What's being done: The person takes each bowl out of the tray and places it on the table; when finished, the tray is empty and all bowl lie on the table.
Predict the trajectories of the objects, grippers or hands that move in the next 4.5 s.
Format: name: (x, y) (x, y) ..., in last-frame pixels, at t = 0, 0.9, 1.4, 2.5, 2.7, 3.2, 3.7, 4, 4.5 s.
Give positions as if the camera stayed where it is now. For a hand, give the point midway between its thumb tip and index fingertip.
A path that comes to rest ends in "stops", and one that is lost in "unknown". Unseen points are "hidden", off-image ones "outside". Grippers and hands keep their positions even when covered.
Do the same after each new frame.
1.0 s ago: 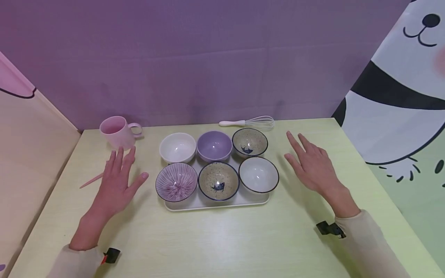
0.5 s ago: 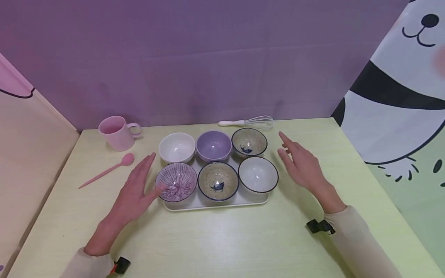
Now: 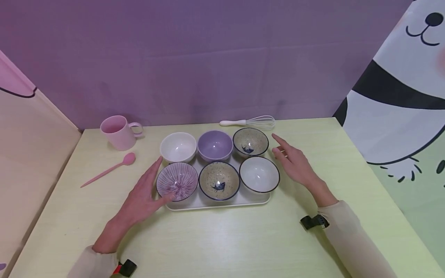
speckled beige bowl with blue motif: (250, 143) (250, 143) (250, 143) (250, 142) (251, 143) (255, 139) (269, 138) (281, 139) (300, 139)
left hand: (179, 174) (184, 180) (184, 184) stops
right hand: (279, 141) (271, 139) (271, 139) (271, 139) (272, 139) (276, 137) (290, 136) (302, 137) (321, 139)

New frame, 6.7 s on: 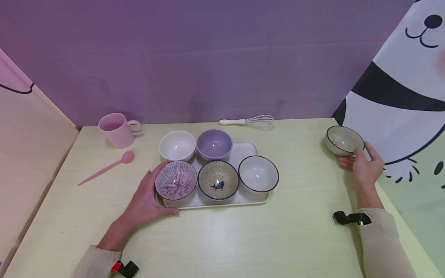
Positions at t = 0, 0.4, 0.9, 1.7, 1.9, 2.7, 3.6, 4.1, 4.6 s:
right hand: (363, 146) (362, 144) (363, 144) (362, 141) (355, 141) (307, 156) (282, 168) (278, 169) (278, 169)

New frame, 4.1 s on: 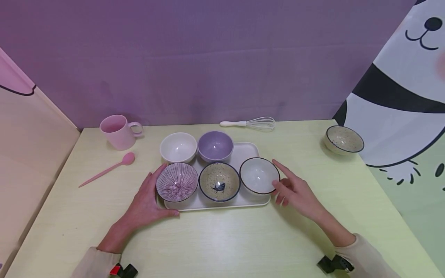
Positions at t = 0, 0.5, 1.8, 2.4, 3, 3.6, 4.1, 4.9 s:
white bowl with dark rim: (260, 177) (260, 177) (267, 170) (284, 161) (300, 152) (307, 148) (309, 144) (309, 141)
right hand: (279, 170) (279, 171) (289, 166) (305, 159) (320, 152) (328, 148) (330, 145) (330, 142)

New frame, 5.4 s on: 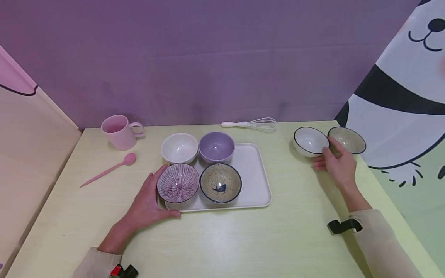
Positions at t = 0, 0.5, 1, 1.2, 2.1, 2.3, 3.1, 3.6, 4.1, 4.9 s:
right hand: (333, 143) (335, 144) (329, 148) (324, 150) (299, 155) (289, 160) (263, 175) (249, 179) (242, 179) (237, 177)

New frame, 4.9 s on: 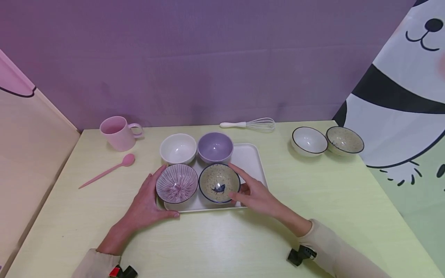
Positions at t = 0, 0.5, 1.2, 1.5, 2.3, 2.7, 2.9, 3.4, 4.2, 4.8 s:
speckled beige bowl with blue motif: (220, 184) (219, 184) (222, 185) (224, 186) (246, 171) (258, 166) (265, 163) (274, 156) (276, 151) (275, 148)
right hand: (236, 177) (238, 178) (242, 178) (246, 178) (268, 167) (280, 162) (286, 160) (296, 154) (298, 149) (297, 147)

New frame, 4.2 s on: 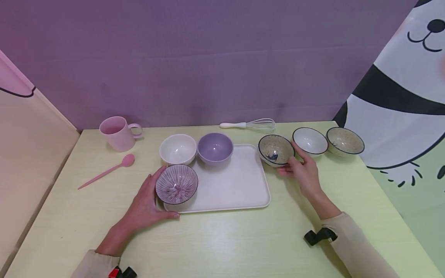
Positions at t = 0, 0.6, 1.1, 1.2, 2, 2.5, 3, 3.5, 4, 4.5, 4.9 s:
right hand: (298, 150) (297, 147) (297, 147) (297, 146) (295, 146) (283, 151) (260, 163) (240, 171) (225, 177) (211, 178) (201, 179)

